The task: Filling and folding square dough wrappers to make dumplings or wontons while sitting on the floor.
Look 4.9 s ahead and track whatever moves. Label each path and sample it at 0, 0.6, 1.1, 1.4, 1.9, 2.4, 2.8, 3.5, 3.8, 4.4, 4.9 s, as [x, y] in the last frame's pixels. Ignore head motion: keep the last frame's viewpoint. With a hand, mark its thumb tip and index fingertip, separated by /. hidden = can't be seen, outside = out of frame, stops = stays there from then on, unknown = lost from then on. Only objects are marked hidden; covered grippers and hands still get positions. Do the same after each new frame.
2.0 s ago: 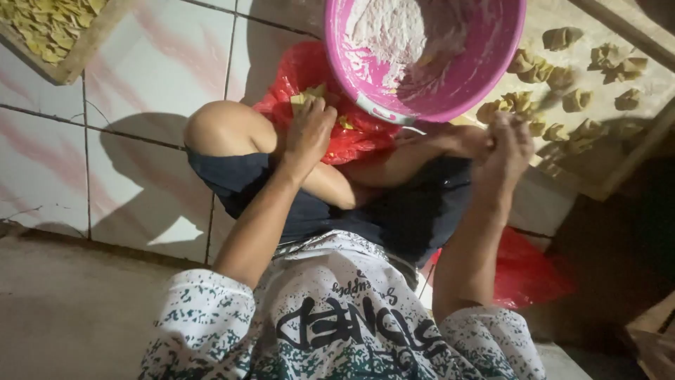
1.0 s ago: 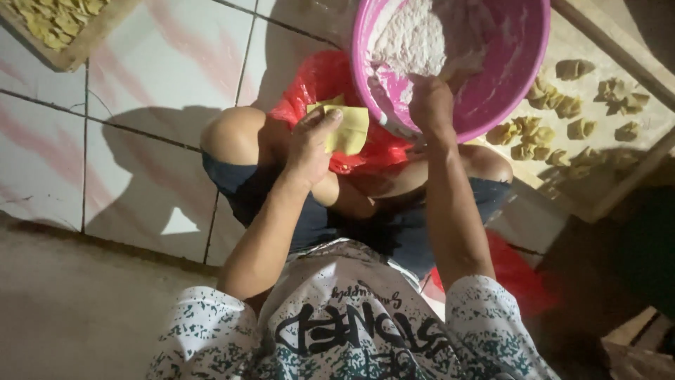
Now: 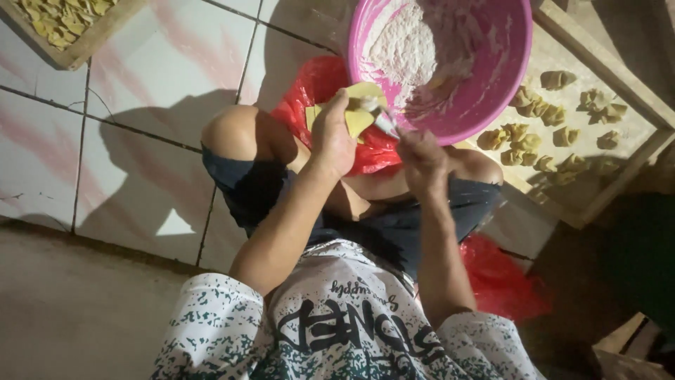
metal fork: [384, 116] [426, 131] [456, 141] [445, 164] [426, 161] [442, 159] [632, 94] [483, 127] [424, 90] [397, 93] [379, 95]
yellow dough wrapper: [361, 108] [361, 125] [389, 157] [400, 162] [380, 175] [399, 170] [450, 132] [554, 52] stops
yellow dough wrapper: [314, 116] [314, 116] [314, 116] [314, 116] [314, 116] [314, 116] [314, 116] [321, 110] [342, 136] [344, 131] [335, 119]
left hand: [343, 90]/[354, 88] [348, 109]/[354, 112] [392, 183]/[393, 158] [394, 172]/[395, 164] [386, 179]/[392, 168] [409, 174]/[418, 136] [338, 109]/[336, 88] [335, 129]/[337, 125] [331, 118]/[333, 113] [336, 117]/[336, 124] [318, 105]/[329, 105]
right hand: [401, 144]/[398, 133] [410, 163]/[419, 148] [403, 163]/[420, 139] [402, 171]/[408, 160] [400, 183]/[406, 179] [410, 171]/[420, 161] [578, 104]/[603, 92] [459, 147]/[459, 133] [434, 127]/[429, 108] [418, 105]/[415, 108] [393, 111]/[387, 99]

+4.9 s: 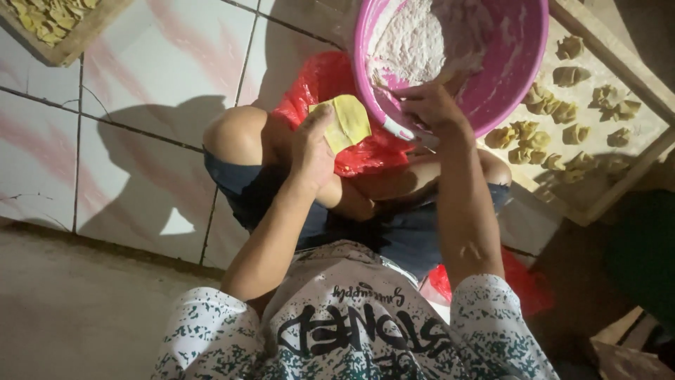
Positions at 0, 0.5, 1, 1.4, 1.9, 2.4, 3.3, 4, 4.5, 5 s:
metal fork: [388, 92] [390, 111] [427, 87] [394, 98] [387, 93] [381, 83] [394, 129] [502, 163] [435, 173] [434, 175]
yellow dough wrapper: [345, 121] [371, 107] [352, 111] [347, 120] [350, 123] [353, 124] [366, 119] [423, 169] [409, 194] [426, 183]
left hand: [328, 106]/[339, 106] [353, 87]/[360, 86] [327, 92]/[341, 87] [321, 102]/[330, 98] [330, 103]/[338, 101] [334, 107]/[339, 102] [341, 98]/[354, 98] [412, 197]/[410, 178] [407, 206]/[418, 176] [436, 193]/[429, 167]
right hand: [403, 110]/[396, 97] [412, 145]/[410, 128] [449, 114]/[439, 104] [412, 116]/[405, 116] [399, 111]/[389, 103] [383, 95]/[380, 89] [419, 166]/[429, 145] [436, 171]/[451, 152] [410, 190]/[412, 183] [413, 202]/[429, 184]

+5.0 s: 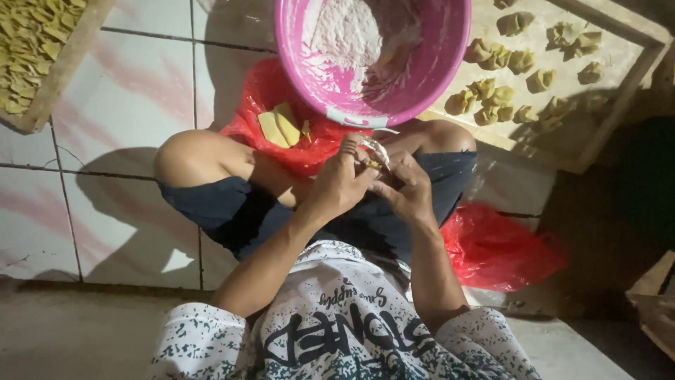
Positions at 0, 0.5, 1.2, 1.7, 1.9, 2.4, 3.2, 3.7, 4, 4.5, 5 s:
metal fork: [380, 154] [549, 35] [438, 90] [335, 108] [313, 107] [361, 111] [401, 123] [384, 124] [381, 122] [394, 119] [416, 113]
yellow dough wrapper: [370, 164] [409, 114] [477, 26] stops
yellow dough wrapper: [276, 128] [276, 128] [272, 120] [282, 130] [286, 132] [306, 146] [313, 169] [322, 165] [334, 177] [329, 165] [301, 138]
yellow dough wrapper: hidden hidden hidden hidden hidden hidden hidden hidden hidden [340, 155] [356, 138]
left hand: [383, 171]/[370, 147] [344, 139]/[330, 103] [306, 128]/[298, 135] [277, 122]/[275, 121] [282, 140]/[284, 139] [272, 140]/[275, 137] [311, 160]/[315, 159] [305, 157]/[306, 153] [334, 159]/[329, 150] [329, 158]/[323, 147] [288, 125]/[288, 128]
right hand: [366, 186]/[376, 165] [509, 55]/[508, 53] [414, 123]/[415, 112] [326, 141]/[324, 131] [298, 143]/[299, 138] [335, 155]/[336, 147] [353, 157]/[355, 151] [345, 164]/[351, 166] [344, 168]/[347, 155] [349, 149]/[354, 150] [380, 133]/[379, 142]

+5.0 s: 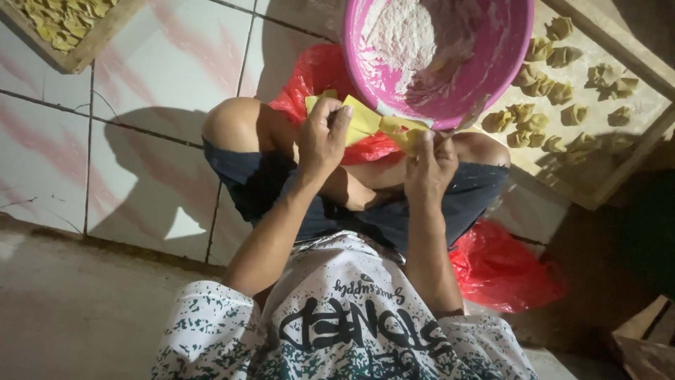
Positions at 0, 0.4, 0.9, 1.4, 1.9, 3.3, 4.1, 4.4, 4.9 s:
metal fork: [467, 118] [482, 126] [418, 82] [398, 83] [381, 84] [404, 72] [440, 121] [475, 128] [425, 139]
yellow dough wrapper: [359, 120] [345, 111] [340, 105] [364, 98] [372, 112] [333, 100] [371, 137] [389, 137] [387, 157]
yellow dough wrapper: [405, 132] [431, 141] [361, 113] stops
left hand: [349, 106]/[345, 110] [330, 100]/[329, 100] [343, 104]/[334, 109] [370, 94]/[359, 101] [371, 106]/[366, 111] [310, 80]/[321, 85] [376, 117]/[375, 135] [379, 156]/[379, 133] [386, 158]/[391, 133]
right hand: [428, 132]/[424, 141] [441, 124]/[432, 131] [416, 100]/[407, 86] [418, 97]/[420, 99] [393, 102]/[383, 93] [426, 106]/[415, 90] [384, 143]/[391, 135] [406, 146]/[419, 122] [391, 162]/[394, 156]

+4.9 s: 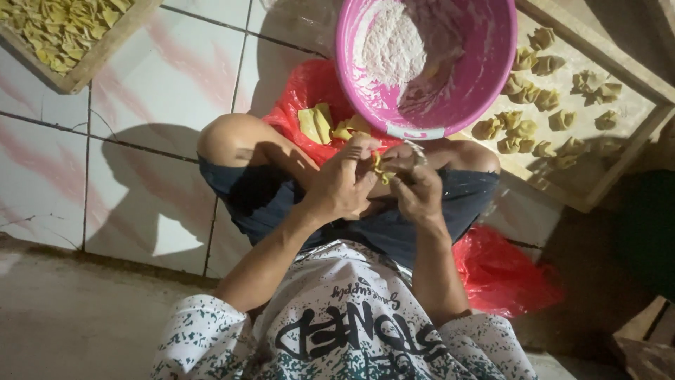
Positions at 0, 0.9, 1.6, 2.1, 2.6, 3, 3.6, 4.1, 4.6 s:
metal fork: [416, 151] [453, 150] [494, 128] [433, 118] [415, 126] [372, 112] [408, 112] [386, 117] hidden
yellow dough wrapper: [380, 169] hidden [500, 103] stops
yellow dough wrapper: [314, 123] [314, 123] [314, 123] [313, 117] [324, 124] [329, 122] [321, 130] [301, 114] [339, 105]
yellow dough wrapper: hidden hidden hidden hidden hidden hidden [359, 139] [340, 125] [340, 125]
left hand: [378, 170]/[382, 147] [396, 162]/[390, 121] [315, 130]/[324, 114] [329, 131]/[330, 128] [314, 123]/[316, 121] [323, 121]/[328, 119] [308, 117]/[312, 112] [293, 103]/[299, 99] [331, 100]/[336, 101]
right hand: [383, 174]/[386, 168] [434, 165]/[436, 172] [467, 143]/[474, 133] [410, 146]/[414, 133] [397, 155]/[398, 147] [359, 138]/[361, 131] [386, 143]/[389, 135] [384, 138]/[382, 135] [395, 89]/[398, 97]

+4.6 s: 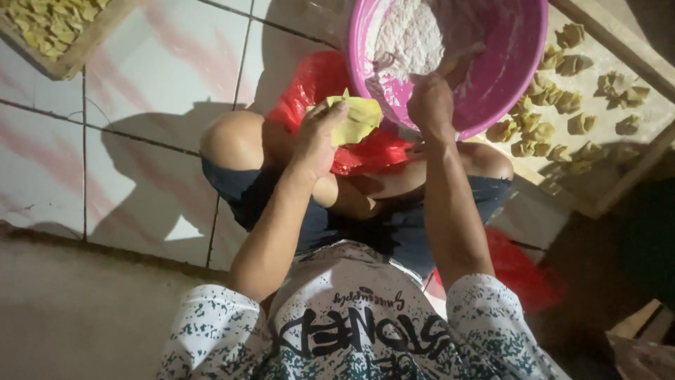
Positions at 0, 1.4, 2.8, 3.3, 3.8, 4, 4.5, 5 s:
metal fork: hidden [451, 131] [440, 121] [447, 147] [476, 157] [472, 173] [444, 164] [436, 164]
yellow dough wrapper: [353, 119] [361, 130] [368, 169] [382, 192] [409, 193] [410, 204] [404, 197] [550, 143]
left hand: [343, 103]/[347, 103] [336, 89]/[348, 89] [353, 120]/[358, 118] [381, 146]/[386, 149] [401, 176]/[391, 169] [401, 185]/[392, 170] [392, 181]/[396, 166] [423, 187]/[433, 146]
right hand: [408, 83]/[411, 92] [416, 158]/[429, 135] [411, 143]/[423, 123] [397, 165]/[405, 152] [413, 170]/[425, 155] [412, 179]/[423, 181] [409, 180]/[405, 169] [419, 182]/[433, 186]

